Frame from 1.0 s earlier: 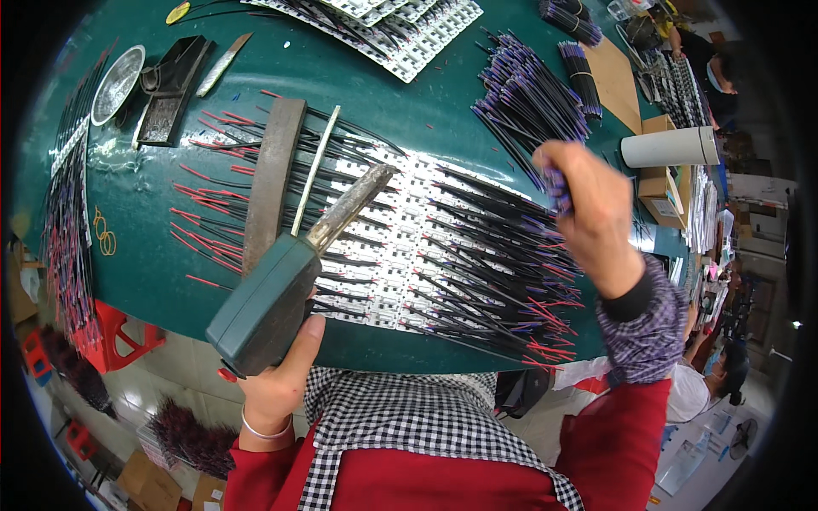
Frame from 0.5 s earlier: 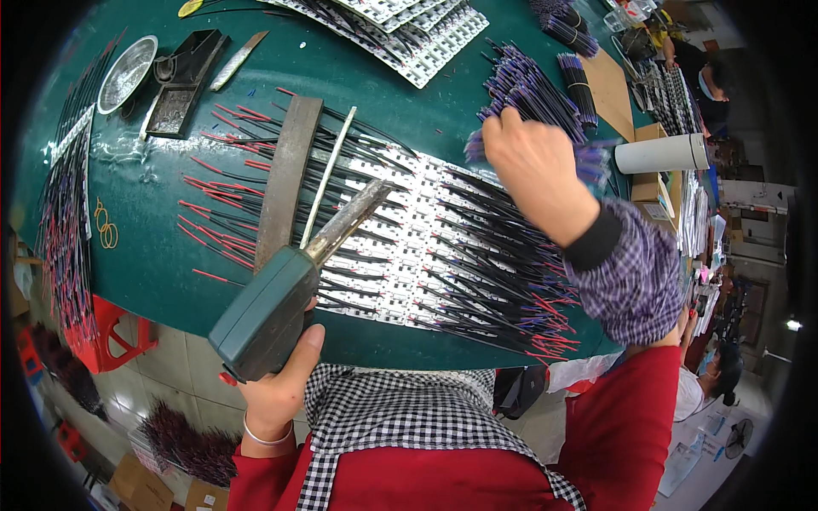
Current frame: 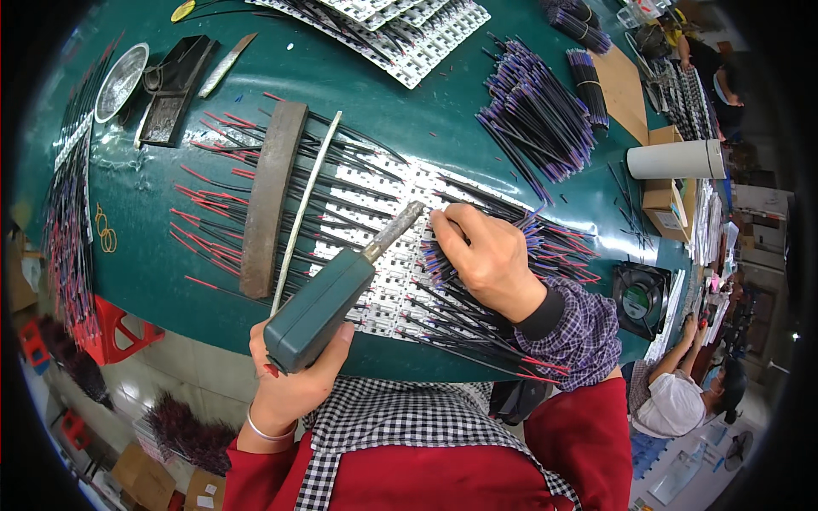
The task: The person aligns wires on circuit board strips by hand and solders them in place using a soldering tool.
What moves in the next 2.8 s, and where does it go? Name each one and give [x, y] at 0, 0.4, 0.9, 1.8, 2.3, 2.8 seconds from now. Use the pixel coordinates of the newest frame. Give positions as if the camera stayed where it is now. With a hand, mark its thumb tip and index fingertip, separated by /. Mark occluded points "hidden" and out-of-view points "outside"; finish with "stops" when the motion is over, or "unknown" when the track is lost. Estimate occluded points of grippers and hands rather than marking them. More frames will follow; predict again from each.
left hand: [345, 330]/[339, 316] [347, 324]/[341, 307] [343, 320]/[339, 302] [338, 316]/[334, 302] [343, 315]/[339, 297] [345, 312]/[341, 292]

